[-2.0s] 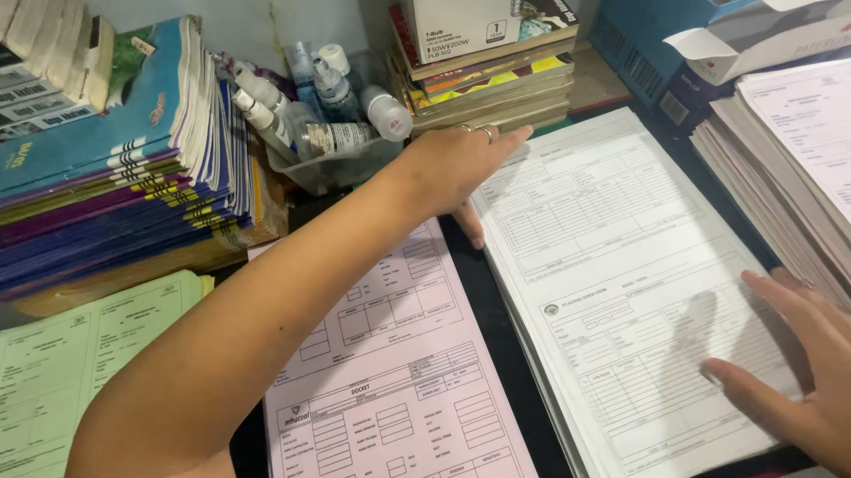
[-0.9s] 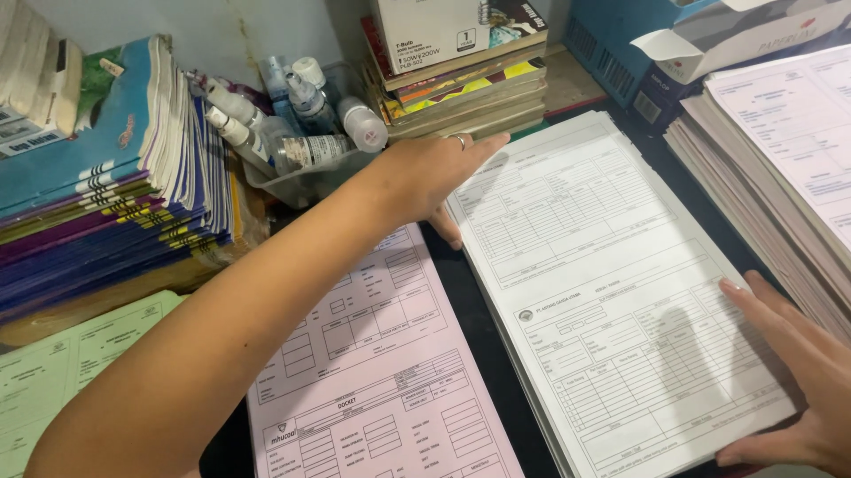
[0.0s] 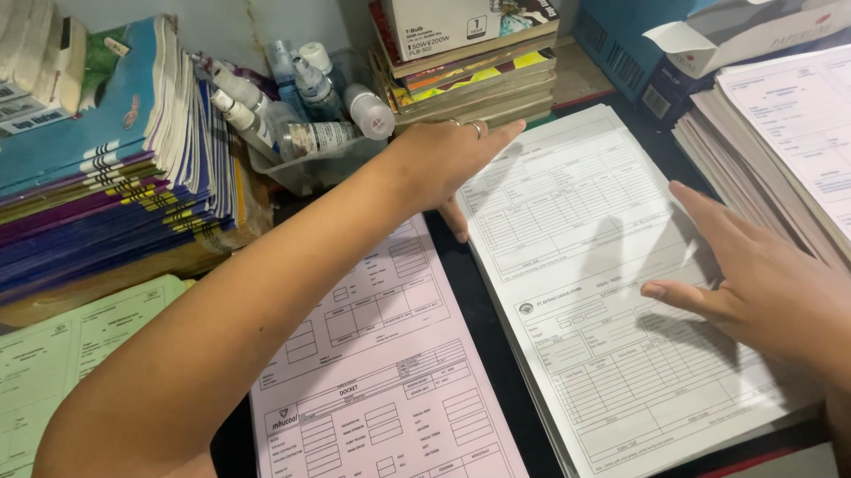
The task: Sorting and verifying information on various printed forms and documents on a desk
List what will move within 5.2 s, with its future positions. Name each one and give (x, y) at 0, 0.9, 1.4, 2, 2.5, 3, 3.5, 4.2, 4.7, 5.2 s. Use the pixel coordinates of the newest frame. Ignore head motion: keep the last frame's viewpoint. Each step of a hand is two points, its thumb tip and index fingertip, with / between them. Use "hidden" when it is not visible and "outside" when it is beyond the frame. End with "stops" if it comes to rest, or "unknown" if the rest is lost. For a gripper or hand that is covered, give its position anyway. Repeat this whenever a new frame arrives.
pink sheet with four printed forms: (807, 133) (807, 133) (722, 213) (660, 270) (415, 341) (361, 371) (363, 382) (364, 376) (356, 384) (360, 382)
left hand: (450, 245)/(514, 125) (433, 315)/(473, 190) (440, 316)/(489, 202) (592, 404)/(538, 243) (312, 350)/(361, 331) (226, 365)/(226, 293) (244, 371)/(254, 320) (241, 358)/(254, 340) (235, 360)/(248, 344) (234, 365)/(247, 349)

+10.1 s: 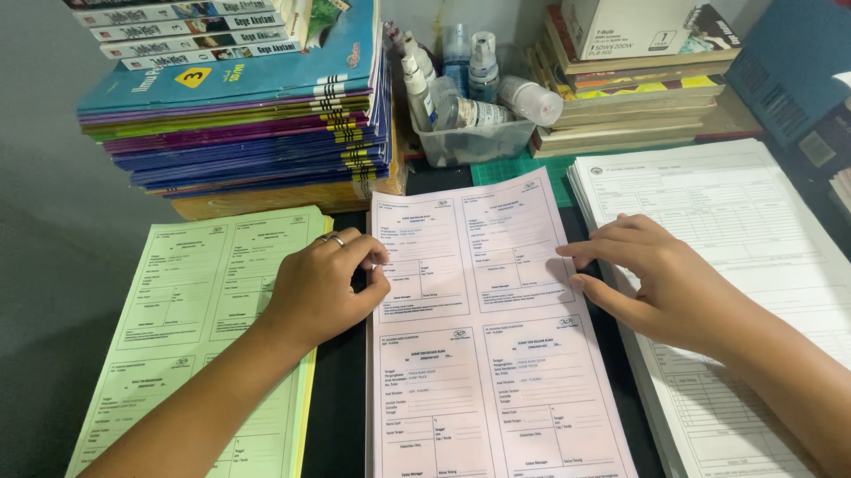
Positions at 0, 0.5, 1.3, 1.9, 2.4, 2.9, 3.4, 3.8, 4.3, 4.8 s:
left hand: (372, 273)/(379, 265) (377, 274)/(370, 268) (376, 276)/(374, 269) (376, 277)/(375, 267) (368, 273)/(379, 259) (359, 251)/(373, 238) (362, 248)/(367, 228) (386, 255)/(359, 228) (403, 273)/(372, 228) (404, 275)/(369, 221)
right hand: (579, 284)/(557, 252) (584, 283)/(566, 261) (582, 284)/(568, 257) (581, 287)/(564, 261) (578, 293)/(557, 264) (579, 294)/(555, 264) (577, 298)/(555, 270) (579, 296)/(555, 263) (576, 303)/(556, 275) (574, 307)/(555, 278)

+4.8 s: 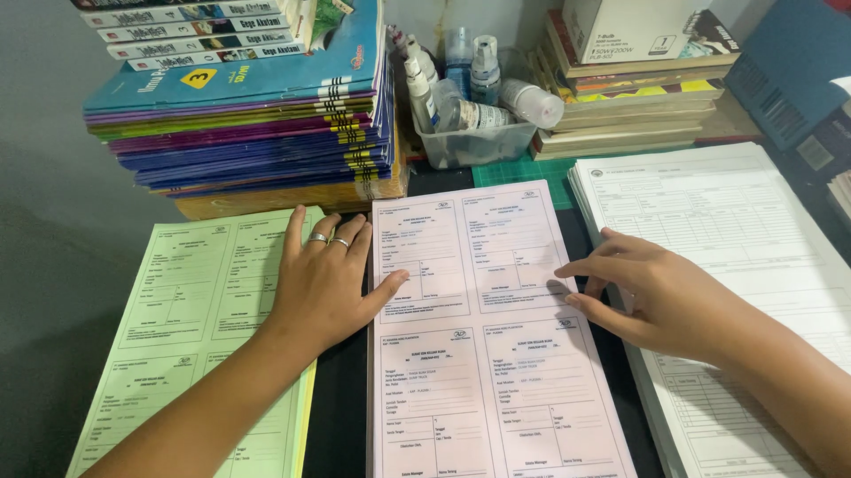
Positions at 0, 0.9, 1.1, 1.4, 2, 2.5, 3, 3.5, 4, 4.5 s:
left hand: (406, 275)/(371, 222) (415, 289)/(375, 220) (405, 296)/(374, 222) (406, 292)/(374, 219) (401, 282)/(383, 213) (407, 284)/(381, 218) (411, 288)/(392, 219) stops

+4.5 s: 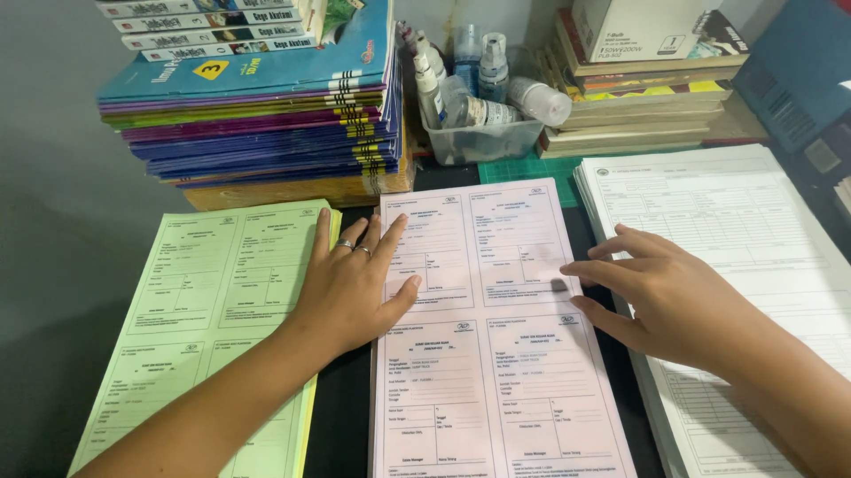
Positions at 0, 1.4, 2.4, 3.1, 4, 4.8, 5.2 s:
green sheet with two printed tables: hidden hidden hidden outside outside (408, 342) (287, 361)
left hand: (419, 283)/(404, 216) (413, 461)/(419, 365) (422, 476)/(410, 306) (529, 394)/(531, 307) (670, 421)/(673, 328) (326, 361)/(236, 410) (199, 342)/(209, 287)
right hand: (578, 308)/(561, 271) outside/(581, 419) (708, 468)/(725, 362) outside outside (549, 283)/(547, 198) (380, 275)/(362, 265)

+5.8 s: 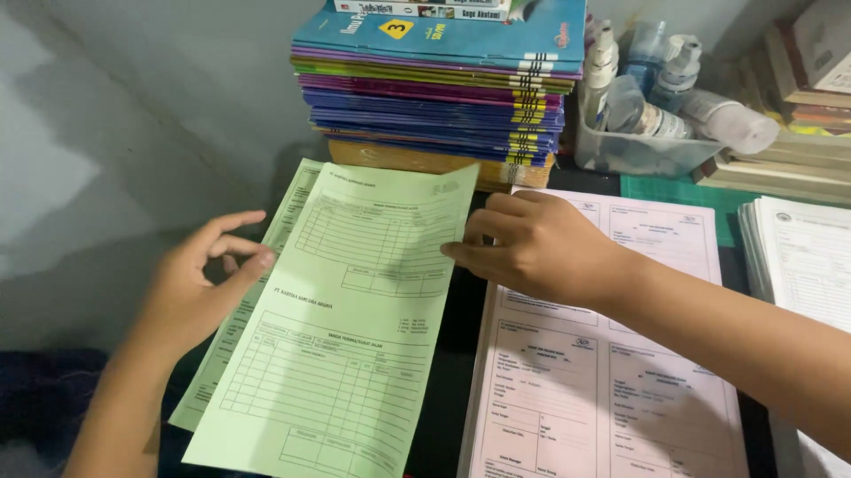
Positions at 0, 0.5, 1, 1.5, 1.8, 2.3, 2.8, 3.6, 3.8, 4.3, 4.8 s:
green sheet with two printed tables: (348, 305) (346, 301) (337, 296) (339, 293) (340, 291) (338, 292) (338, 292) (336, 291) (329, 288) stops
left hand: (269, 258)/(266, 219) (254, 310)/(265, 257) (254, 309)/(257, 261) (255, 306)/(273, 255) (253, 301)/(265, 254) (254, 293)/(270, 244) (242, 205)/(270, 193) (229, 224)/(276, 218) (192, 305)/(243, 270) (206, 309)/(246, 260) (249, 322)/(247, 258)
right hand: (459, 256)/(451, 251) (450, 263)/(443, 254) (452, 277)/(431, 249) (452, 277)/(438, 254) (454, 275)/(437, 251) (455, 268)/(443, 253) (465, 251)/(476, 262) (462, 254)/(472, 272) (421, 433)/(448, 423) (385, 477)/(399, 469) (400, 456)/(424, 439)

